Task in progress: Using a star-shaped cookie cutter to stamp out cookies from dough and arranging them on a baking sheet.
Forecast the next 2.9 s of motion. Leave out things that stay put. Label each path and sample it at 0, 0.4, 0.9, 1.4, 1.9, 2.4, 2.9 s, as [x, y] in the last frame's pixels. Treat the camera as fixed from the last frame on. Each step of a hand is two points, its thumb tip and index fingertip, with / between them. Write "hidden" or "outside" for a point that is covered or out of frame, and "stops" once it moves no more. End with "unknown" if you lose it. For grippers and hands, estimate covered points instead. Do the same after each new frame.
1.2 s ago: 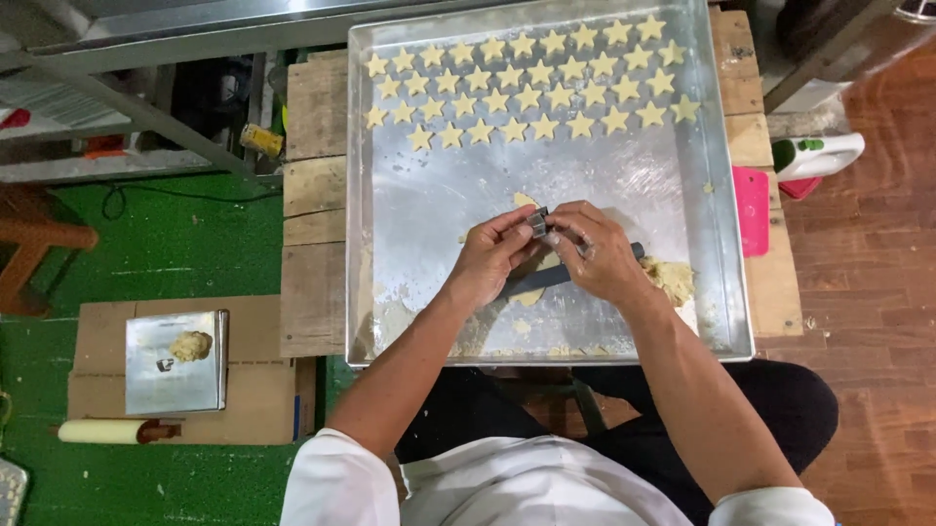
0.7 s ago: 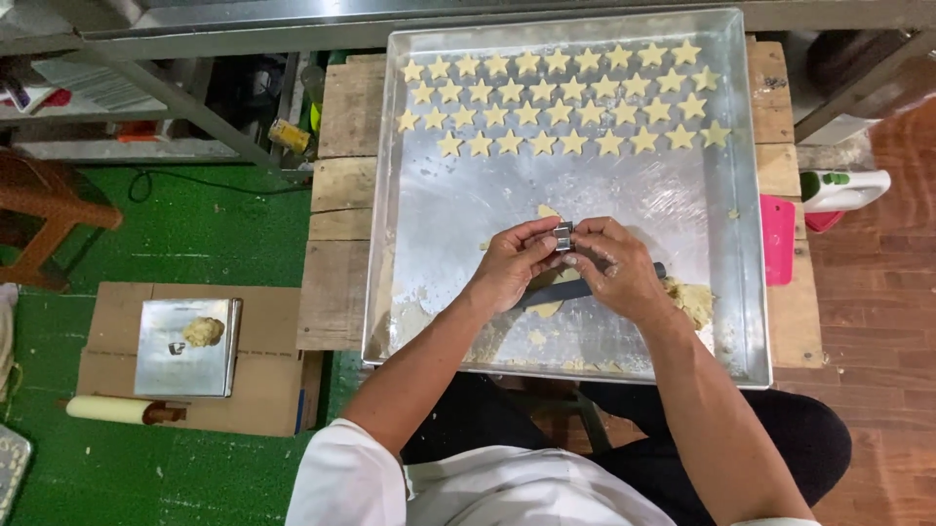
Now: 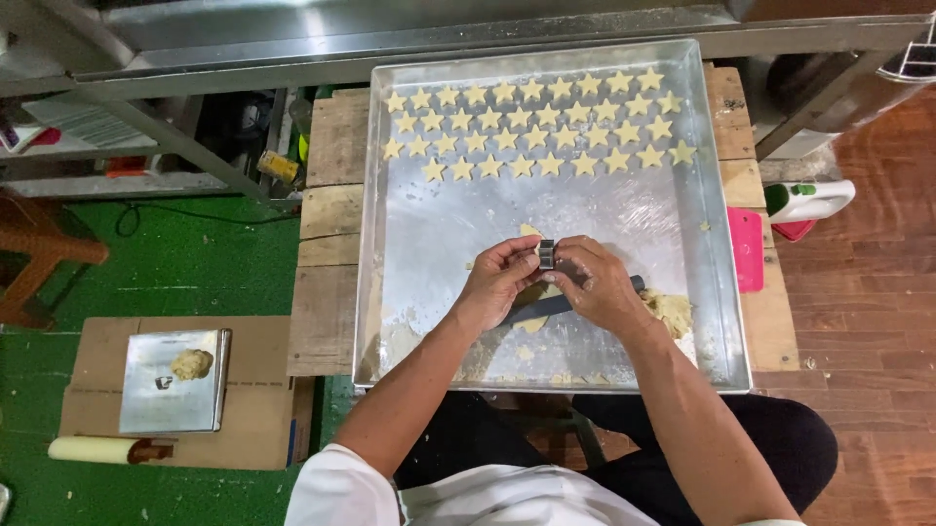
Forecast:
star-shaped dough piece: hidden hidden [533, 254] [538, 261] [476, 239] stops
left hand: [538, 260]/[537, 241] [538, 261]/[536, 242] [544, 263]/[540, 240] [539, 259]/[536, 238] [474, 235]/[478, 224] [475, 244]/[466, 220] [469, 256]/[460, 238]
right hand: [548, 272]/[552, 258] [542, 279]/[553, 261] [548, 273]/[552, 261] [561, 265]/[568, 254] stops

